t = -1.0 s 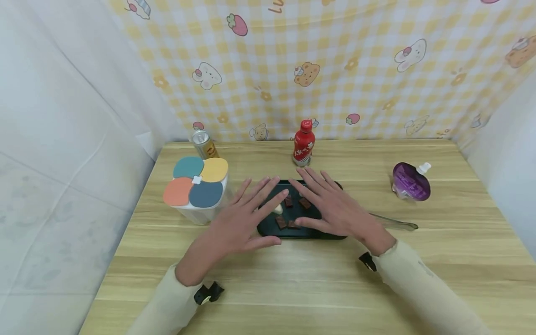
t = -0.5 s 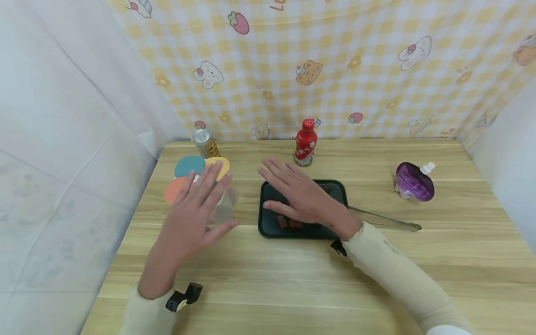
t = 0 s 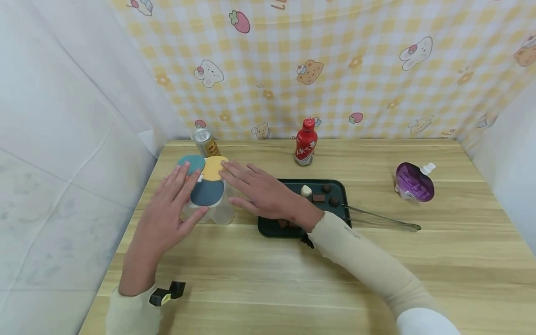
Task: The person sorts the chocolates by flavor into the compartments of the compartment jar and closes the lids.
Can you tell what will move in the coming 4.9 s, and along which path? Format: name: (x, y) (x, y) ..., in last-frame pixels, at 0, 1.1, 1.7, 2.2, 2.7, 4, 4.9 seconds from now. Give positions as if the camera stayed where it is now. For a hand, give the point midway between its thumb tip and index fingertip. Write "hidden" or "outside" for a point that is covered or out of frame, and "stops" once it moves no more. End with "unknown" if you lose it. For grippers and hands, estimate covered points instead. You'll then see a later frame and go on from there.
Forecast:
dark blue jar lid: (208, 193) (207, 192) (208, 193) (208, 192) (206, 188) (199, 173) (197, 173)
left hand: (197, 191) (198, 192) (200, 192) (201, 192) (198, 188) (182, 187) (182, 185)
right hand: (220, 187) (216, 187) (216, 187) (216, 187) (214, 180) (216, 182) (301, 210)

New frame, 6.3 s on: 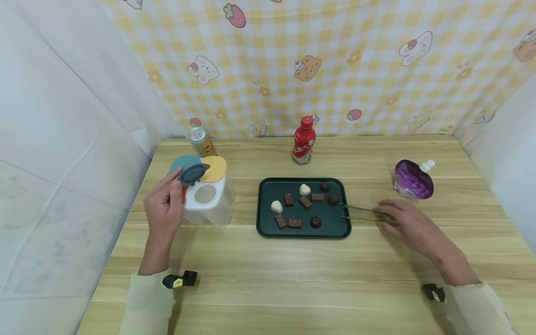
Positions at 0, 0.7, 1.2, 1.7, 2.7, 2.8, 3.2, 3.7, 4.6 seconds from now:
metal tongs: (377, 215) (373, 213) (354, 224) (350, 226) (349, 225) (348, 225) (342, 216) (287, 203) (240, 201)
round dark chocolate: (316, 221) (316, 221) (316, 221) (316, 221) (315, 221) (315, 220) (307, 211) (254, 194) (204, 194)
right hand: (377, 220) (374, 218) (358, 227) (353, 229) (352, 228) (353, 228) (347, 220) (294, 208) (242, 205)

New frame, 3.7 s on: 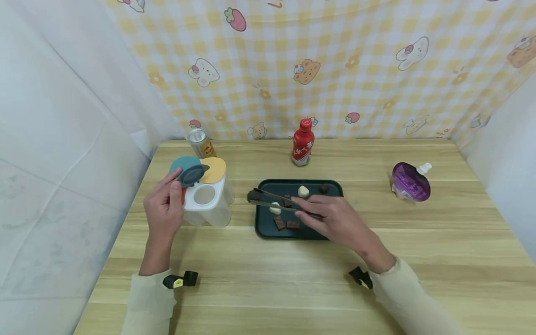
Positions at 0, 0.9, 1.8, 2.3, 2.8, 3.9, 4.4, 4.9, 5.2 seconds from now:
metal tongs: (286, 204) (239, 202) (241, 201) (253, 196) (311, 194) (359, 213) (358, 214) (360, 213) (359, 205)
round dark chocolate: (253, 195) (204, 194) hidden hidden hidden hidden hidden hidden hidden
round dark chocolate: (331, 202) (331, 202) (331, 202) (331, 202) (331, 202) (331, 202) (331, 202) (331, 200) (328, 190)
right hand: (293, 209) (241, 206) (243, 206) (259, 200) (315, 200) (362, 219) (363, 219) (364, 217) (362, 210)

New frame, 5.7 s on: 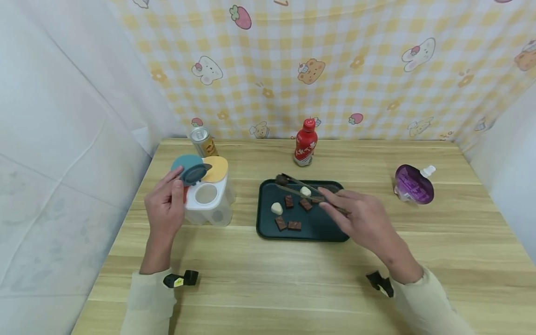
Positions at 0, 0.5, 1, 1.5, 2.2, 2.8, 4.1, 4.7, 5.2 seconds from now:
metal tongs: (312, 193) (261, 194) (241, 199) (242, 202) (256, 195) (325, 193) (349, 200) stops
round dark chocolate: (281, 180) (228, 184) (207, 190) hidden hidden hidden hidden hidden hidden
right hand: (318, 200) (267, 200) (245, 204) (244, 206) (260, 198) (328, 198) (352, 203) stops

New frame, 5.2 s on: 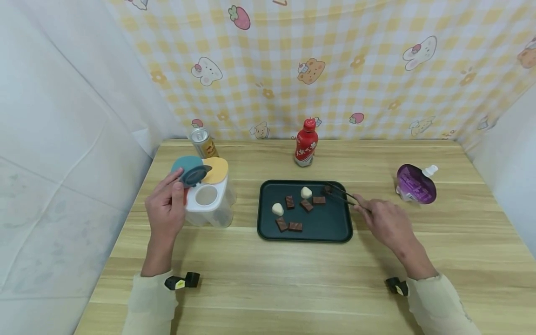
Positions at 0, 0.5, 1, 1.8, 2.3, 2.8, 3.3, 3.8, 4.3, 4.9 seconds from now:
metal tongs: (350, 199) (349, 195) (312, 184) (243, 196) (242, 199) (246, 197) (276, 198) (336, 209) (372, 218) (374, 215)
round dark chocolate: (327, 189) (322, 181) (283, 172) (206, 191) (206, 194) hidden hidden hidden hidden hidden
right hand: (353, 203) (351, 197) (316, 188) (242, 200) (241, 201) (246, 200) (278, 200) (338, 214) (375, 221) (375, 218)

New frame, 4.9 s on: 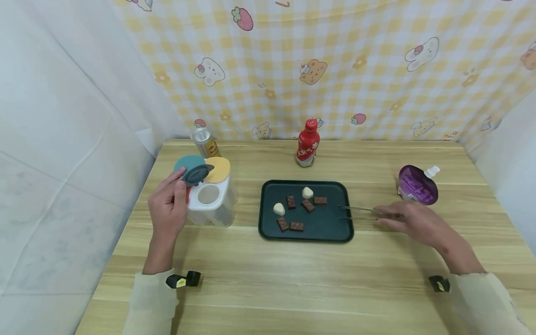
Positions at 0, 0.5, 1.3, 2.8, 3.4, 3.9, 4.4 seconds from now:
dark blue jar lid: (198, 174) (198, 174) (198, 174) (206, 191) stops
left hand: (182, 187) (182, 186) (182, 184) (193, 193) stops
right hand: (376, 218) (375, 220) (362, 207) (213, 181) (210, 184) stops

